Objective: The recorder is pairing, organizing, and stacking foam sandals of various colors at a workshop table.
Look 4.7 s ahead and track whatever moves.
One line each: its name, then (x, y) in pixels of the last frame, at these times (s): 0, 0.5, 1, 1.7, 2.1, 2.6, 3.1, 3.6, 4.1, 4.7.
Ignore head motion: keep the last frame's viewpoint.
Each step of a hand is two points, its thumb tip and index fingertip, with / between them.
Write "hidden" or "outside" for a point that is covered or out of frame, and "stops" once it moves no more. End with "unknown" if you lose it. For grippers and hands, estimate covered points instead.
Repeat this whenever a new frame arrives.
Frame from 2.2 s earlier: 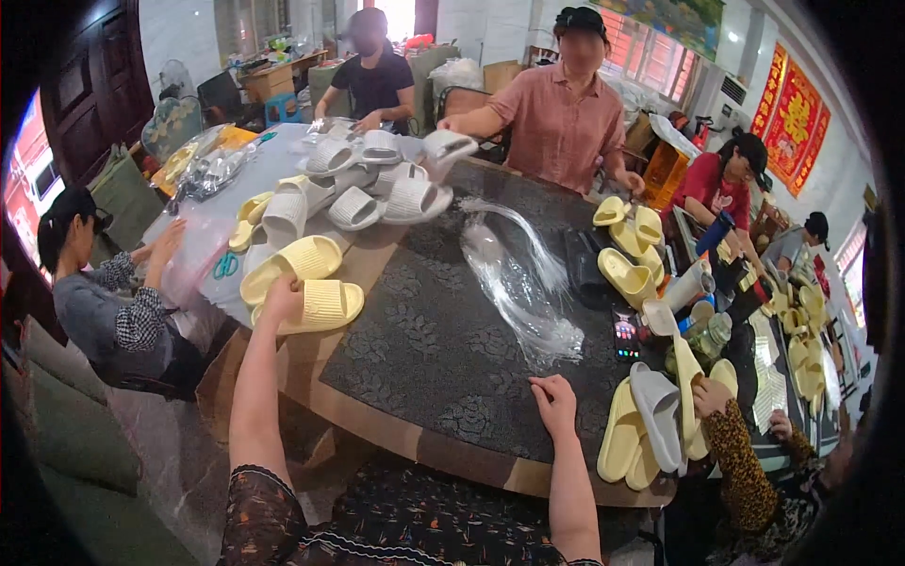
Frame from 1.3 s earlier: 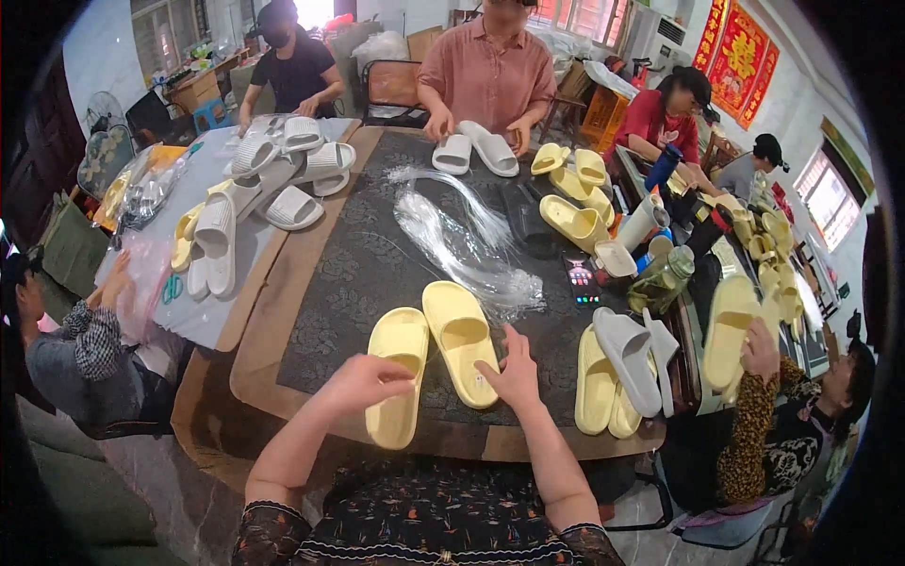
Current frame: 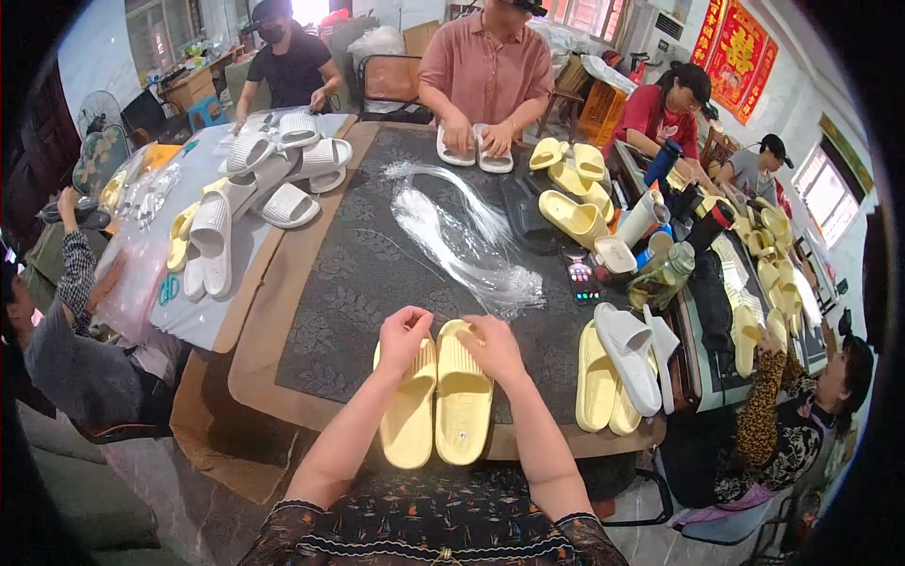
yellow foam sandal: (407, 396) (407, 396) (407, 396) (407, 396) (407, 396) (407, 396) (407, 396) (407, 396) (408, 393) (633, 354)
yellow foam sandal: (462, 392) (462, 392) (462, 392) (462, 392) (462, 392) (462, 392) (462, 392) (462, 392) (467, 388) (685, 346)
left hand: (430, 318)/(429, 319) (433, 322)/(431, 316) (436, 324)/(433, 323) (438, 326)/(436, 324) (441, 326)/(438, 325) (405, 271)/(405, 255) (402, 264)/(402, 261) (422, 309)/(422, 303) (437, 404)/(438, 397) (392, 393)/(395, 395)
right hand: (463, 334)/(470, 320) (446, 324)/(450, 321) (456, 320)/(457, 318) (455, 323)/(456, 322) (474, 316)/(475, 313) (458, 396)/(462, 392) (460, 397)/(464, 394) (462, 396)/(466, 395) (431, 398)/(451, 392) (658, 345)/(667, 353)

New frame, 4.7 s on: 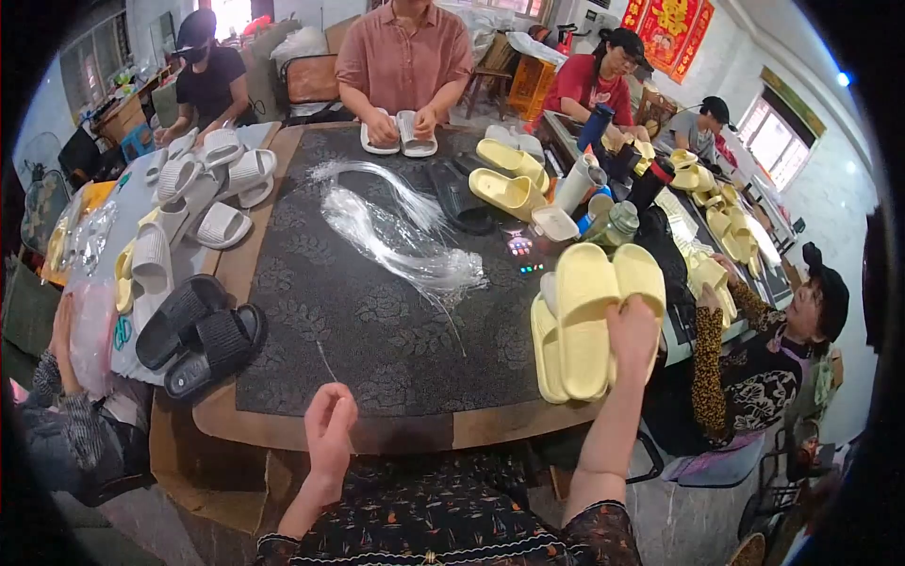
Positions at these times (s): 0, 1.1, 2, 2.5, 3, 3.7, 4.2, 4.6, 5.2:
yellow foam sandal: (585, 320) (582, 382) (593, 411) (667, 340) (607, 272) (588, 280) stops
yellow foam sandal: (639, 304) (627, 361) (629, 423) (689, 327) (654, 301) (606, 269) stops
black foam sandal: (181, 320) (181, 320) (181, 320) (181, 320) (181, 320) (181, 320) (178, 324) (276, 366) (352, 385)
black foam sandal: (216, 351) (216, 351) (216, 351) (216, 351) (216, 351) (216, 351) (220, 347) (332, 349) (405, 349)
thin clear plastic tie: (327, 362) (425, 411) hidden hidden hidden (406, 418) (410, 403) (419, 402) hidden
left hand: (345, 399)/(349, 401) (365, 412)/(367, 412) (392, 412)/(393, 411) (400, 414)/(400, 412) (391, 415)/(392, 413) (369, 405)/(369, 401) (189, 351)/(166, 335) (292, 351)/(280, 356) (377, 396)/(365, 376)
right hand: (611, 306)/(622, 313) (492, 361)/(488, 355) (576, 408)/(615, 361) (656, 328)/(703, 281) (581, 275)/(575, 236) (419, 401)/(413, 384) (407, 382)/(406, 378) (408, 381)/(410, 370) (430, 385)/(434, 363)

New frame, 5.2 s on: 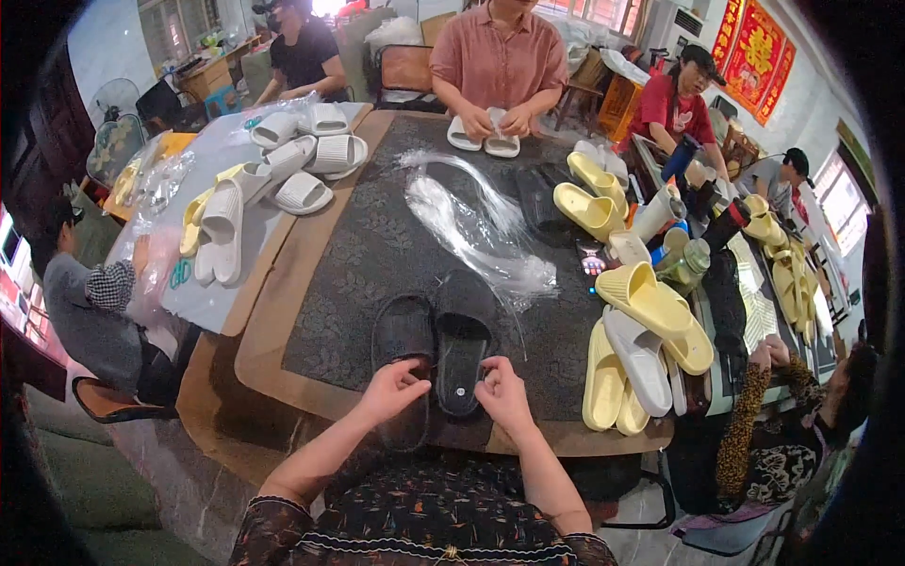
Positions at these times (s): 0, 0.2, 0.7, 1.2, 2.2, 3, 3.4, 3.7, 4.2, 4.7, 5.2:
black foam sandal: (403, 368) (414, 377) (419, 389) stops
black foam sandal: (464, 344) (476, 367) (476, 387) stops
left hand: (425, 384)/(417, 362) (435, 412)/(436, 377) (448, 325)/(455, 296) (447, 312)/(451, 303) (448, 300)/(449, 297) stops
right hand: (479, 384)/(489, 363) (488, 411)/(487, 395) (493, 382)/(495, 371) (456, 310)/(459, 303) (454, 306)/(458, 301) (462, 304)/(464, 298) stops

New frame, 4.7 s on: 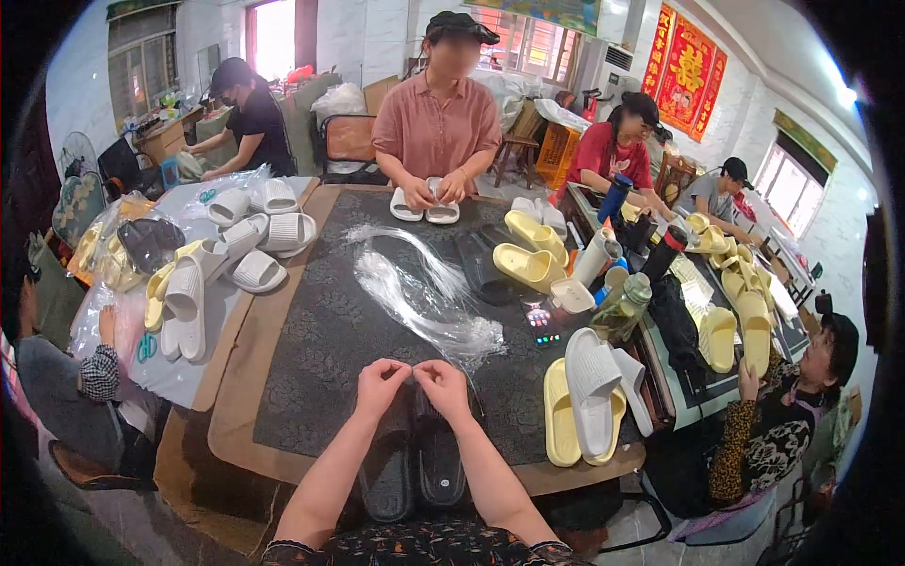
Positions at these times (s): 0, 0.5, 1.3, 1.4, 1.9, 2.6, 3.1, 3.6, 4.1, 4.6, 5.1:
black foam sandal: (440, 446) (440, 446) (440, 446) (440, 446) (440, 446) (440, 446) (440, 446) (442, 428) (441, 422) (446, 424) (458, 413)
light grey foam sandal: (187, 306) (187, 306) (187, 306) (187, 306) (187, 306) (187, 306) (187, 306) (187, 306) (187, 306) (196, 307) (312, 372)
light grey foam sandal: (170, 331) (170, 331) (170, 331) (170, 331) (170, 331) (170, 331) (170, 331) (170, 331) (170, 331) (174, 327) (259, 351)
left hand: (405, 370)/(405, 368) (406, 370)/(405, 368) (406, 371)/(405, 370) (404, 368)/(402, 366) (405, 368)/(404, 365) (407, 371)/(405, 369) (404, 365)/(405, 366) (405, 363)/(406, 357) (214, 339)/(180, 327) (218, 350)/(186, 327) (318, 427)/(289, 400)
right hand: (416, 370)/(418, 367) (417, 372)/(418, 369) (417, 370)/(419, 367) (419, 370)/(421, 367) (419, 370)/(421, 368) (416, 373)/(417, 370) (443, 367)/(441, 368) (405, 435)/(433, 432) (410, 437)/(432, 434) (417, 440)/(438, 440) (428, 445)/(444, 440)

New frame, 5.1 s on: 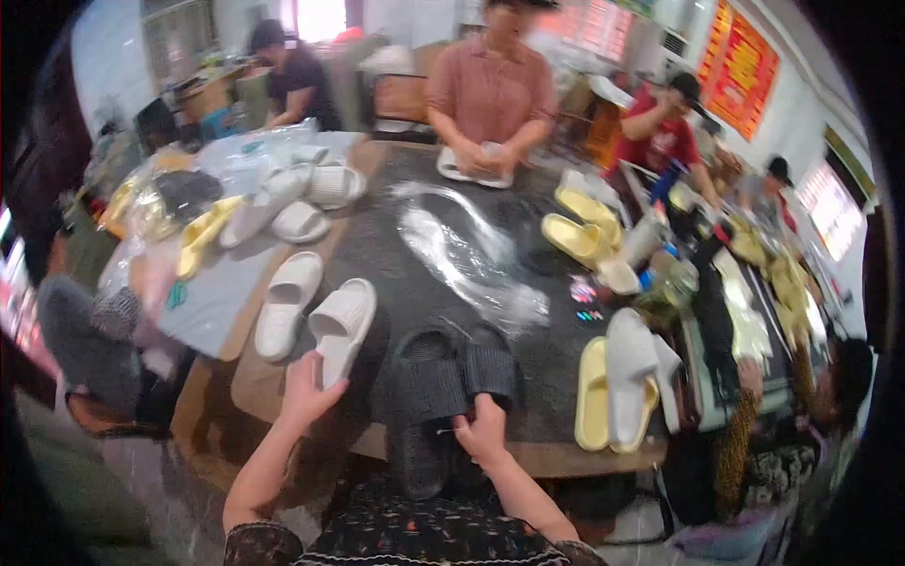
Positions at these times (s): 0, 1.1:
black foam sandal: (424, 410) (655, 340)
black foam sandal: (489, 382) (696, 331)
light grey foam sandal: (342, 328) (467, 390)
light grey foam sandal: (288, 304) (384, 343)
left hand: (343, 386)/(315, 356) (420, 437)/(417, 401)
right hand: (455, 413)/(472, 409) (676, 349)/(693, 348)

